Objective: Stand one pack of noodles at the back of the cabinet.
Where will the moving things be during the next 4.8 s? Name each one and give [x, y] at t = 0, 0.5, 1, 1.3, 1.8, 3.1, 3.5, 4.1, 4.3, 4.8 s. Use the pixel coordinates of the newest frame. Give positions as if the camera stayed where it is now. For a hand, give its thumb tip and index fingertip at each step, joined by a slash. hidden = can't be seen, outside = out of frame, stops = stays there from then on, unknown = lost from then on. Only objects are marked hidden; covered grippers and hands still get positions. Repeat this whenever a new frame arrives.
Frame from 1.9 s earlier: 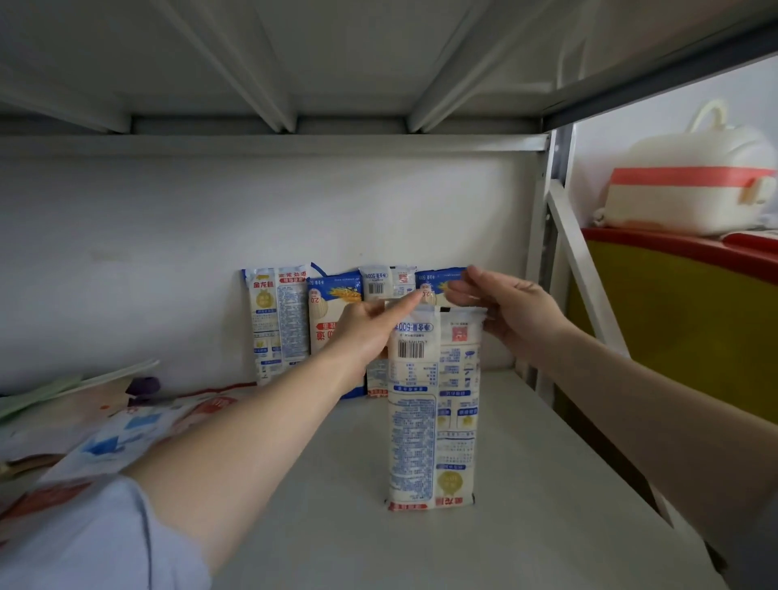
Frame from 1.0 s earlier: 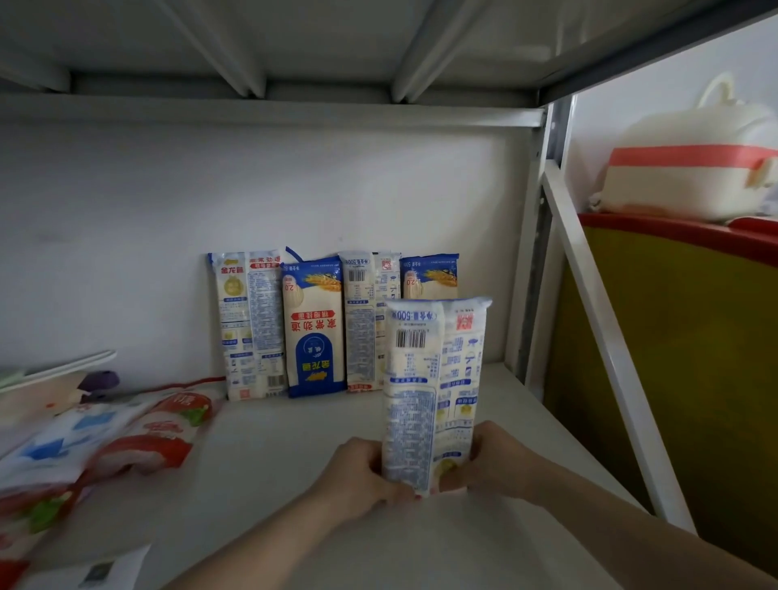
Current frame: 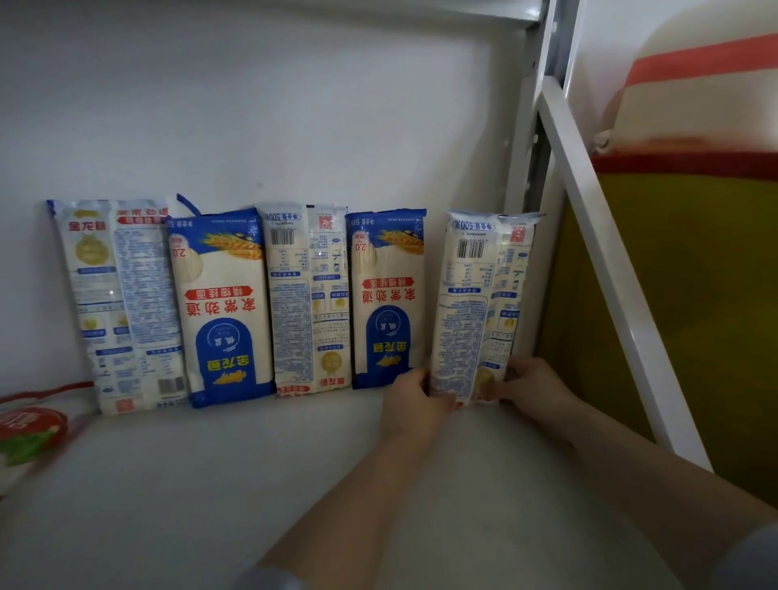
blue and white noodle pack: [481, 307] [473, 292] [459, 290] stops
left hand: [456, 395]/[449, 373] [446, 363]/[442, 356] [431, 356]/[436, 364] [427, 356]/[433, 363] [430, 357]/[436, 365] [421, 361]/[431, 366] [421, 360]/[431, 366] [422, 362]/[434, 370] [424, 365]/[434, 367] [411, 413]/[395, 383]
right hand: [477, 397]/[476, 369] [470, 373]/[473, 349] [465, 362]/[471, 341] [469, 342]/[473, 334] [472, 345]/[473, 336] [478, 348]/[477, 337] [478, 348]/[479, 336] [478, 345]/[480, 337] [478, 344]/[484, 338] [442, 402]/[444, 366]

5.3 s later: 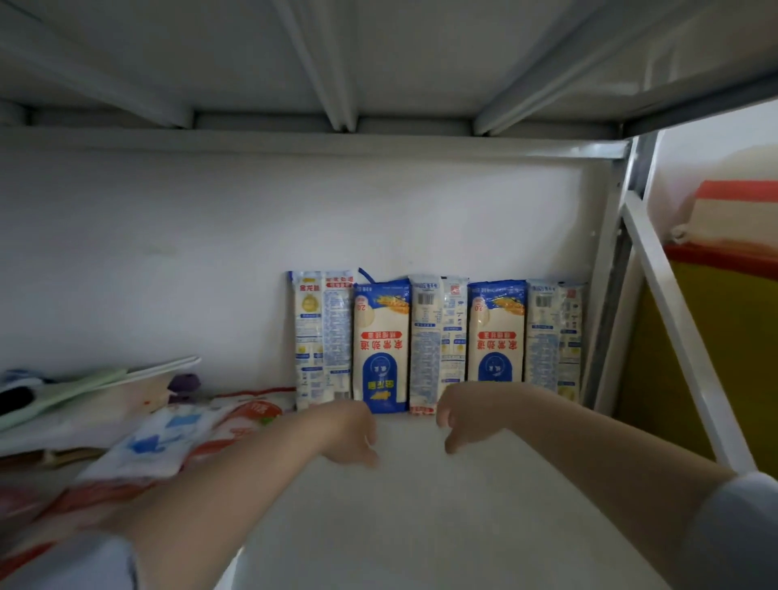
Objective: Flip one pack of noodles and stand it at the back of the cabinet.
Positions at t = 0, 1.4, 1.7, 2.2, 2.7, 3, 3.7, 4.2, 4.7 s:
blue and white noodle pack: [322, 339] [321, 345] [314, 364] [360, 389] [386, 413] [385, 415] [382, 413] [393, 372] [358, 339]
left hand: [381, 456]/[375, 436] [331, 363]/[323, 354] [328, 367]/[318, 363] [359, 397]/[352, 392] [385, 417]/[372, 392] [392, 372]/[379, 361] [374, 498]/[377, 451] [358, 482]/[363, 441] [343, 443]/[342, 411]
right hand: [443, 446]/[441, 423] [304, 383]/[334, 365] [297, 400]/[326, 378] [346, 412]/[355, 408] [375, 434]/[378, 414] [394, 381]/[390, 377] [385, 479]/[380, 445] [385, 475]/[380, 439] [361, 424]/[365, 400]

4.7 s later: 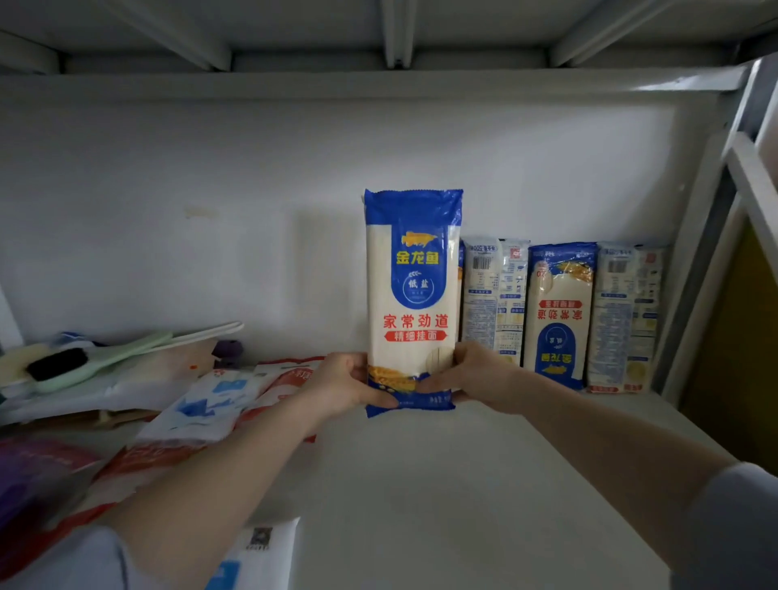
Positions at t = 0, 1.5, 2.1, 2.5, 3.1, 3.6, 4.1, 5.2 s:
blue and white noodle pack: [413, 302] [362, 308] [362, 309] [362, 309] [363, 309] [362, 309] [361, 308] [370, 299]
left hand: [398, 413]/[395, 380] [351, 374]/[348, 355] [347, 372]/[352, 358] [345, 375]/[344, 358] [345, 376]/[344, 357] [345, 374]/[343, 355] [360, 376]/[351, 358] [390, 396]/[381, 377]
right hand: [417, 393]/[418, 369] [378, 361]/[385, 349] [389, 364]/[395, 358] [389, 372]/[392, 360] [392, 372]/[393, 358] [391, 370]/[393, 358] [380, 365]/[388, 360] [407, 423]/[412, 399]

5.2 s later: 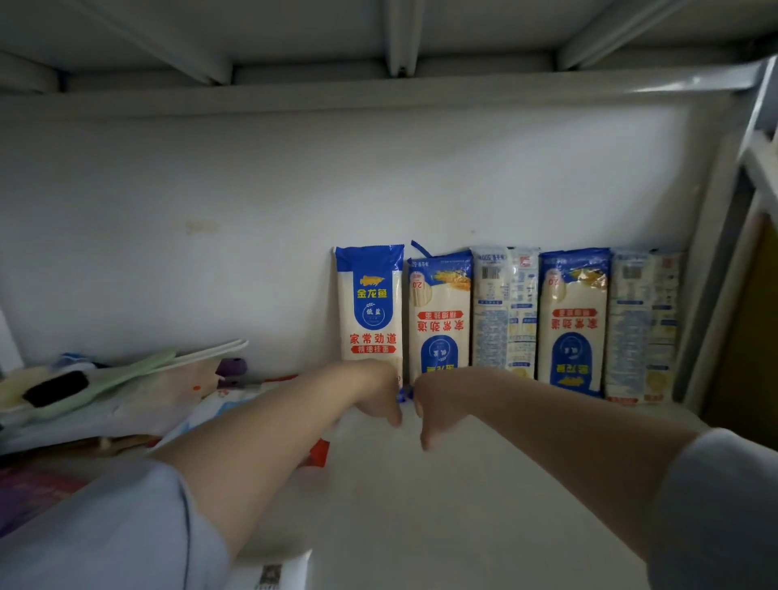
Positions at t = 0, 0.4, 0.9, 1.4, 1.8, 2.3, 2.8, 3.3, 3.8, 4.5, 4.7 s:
blue and white noodle pack: [439, 326] [438, 328] [441, 331] [449, 353] [463, 311] [452, 331] [486, 395] [492, 407] [492, 407] [495, 408] [498, 414]
left hand: [400, 416]/[390, 396] [434, 331]/[427, 327] unknown
right hand: [419, 445]/[423, 419] [448, 305]/[446, 267] [441, 308]/[440, 265] [445, 343]/[443, 308] [486, 308]/[501, 291] [510, 401]/[493, 373] [476, 404]/[470, 375] [511, 327]/[497, 318] [523, 302]/[501, 309] [512, 308]/[513, 310] [514, 310]/[511, 308]

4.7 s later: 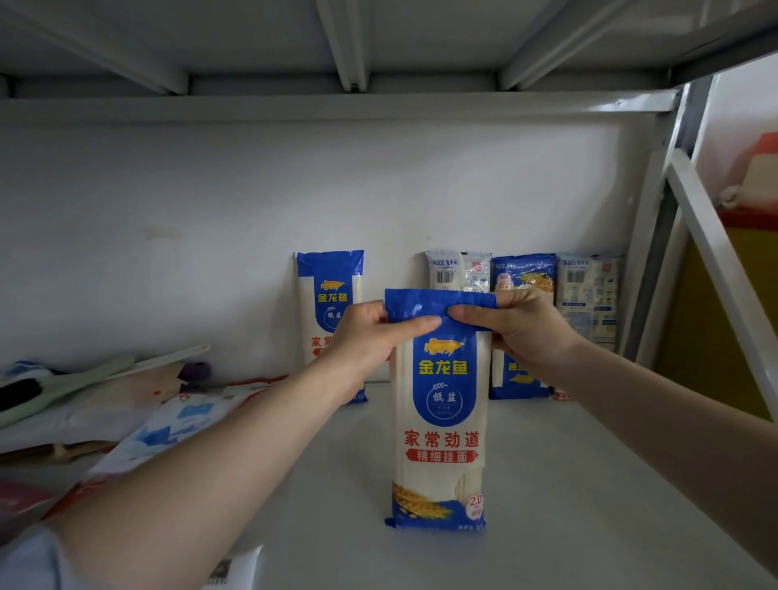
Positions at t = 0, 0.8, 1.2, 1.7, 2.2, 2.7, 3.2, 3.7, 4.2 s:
blue and white noodle pack: [440, 409] [437, 405] [437, 405] [424, 357] [390, 330] stops
left hand: [436, 309]/[431, 314] [441, 378]/[428, 359] [434, 462]/[430, 419] [406, 454]/[408, 420] [386, 395]/[384, 381] [384, 391]/[379, 376] [371, 393]/[363, 377] [368, 392]/[366, 386] [368, 390]/[366, 384]
right hand: [452, 312]/[449, 311] [463, 296]/[448, 296] [446, 496]/[429, 446] [427, 450]/[422, 407] [402, 395]/[406, 377] [400, 394]/[409, 373] [409, 402]/[417, 377] [410, 321]/[412, 315] [396, 253]/[396, 250]

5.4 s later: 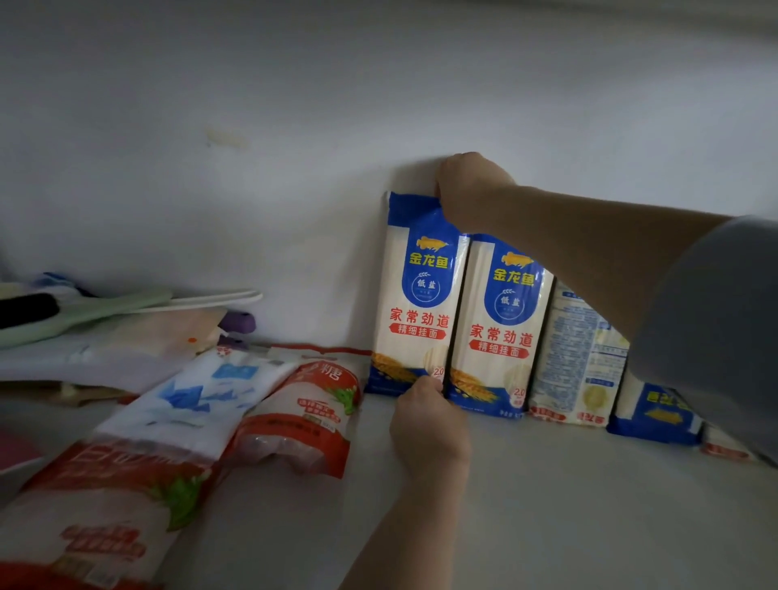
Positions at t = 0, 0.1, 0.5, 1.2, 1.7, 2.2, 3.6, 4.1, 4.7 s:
blue and white noodle pack: [583, 343] [583, 343] [583, 343] [583, 343] [583, 343] [583, 343] [614, 340] [675, 444] [743, 386]
left hand: [438, 384]/[435, 377] [439, 386]/[435, 379] [438, 380]/[428, 373] [390, 387]/[391, 361] [389, 388]/[393, 364] [383, 412]/[379, 385] [591, 382]/[575, 354] [615, 413]/[645, 431] [772, 388]/[720, 333]
right hand: [464, 196]/[455, 192] [464, 199]/[454, 191] [458, 283]/[460, 272] [503, 402]/[517, 397] [497, 395]/[515, 385] [510, 444]/[522, 406] [631, 311]/[625, 265] [747, 448]/[704, 428] outside/[733, 454]

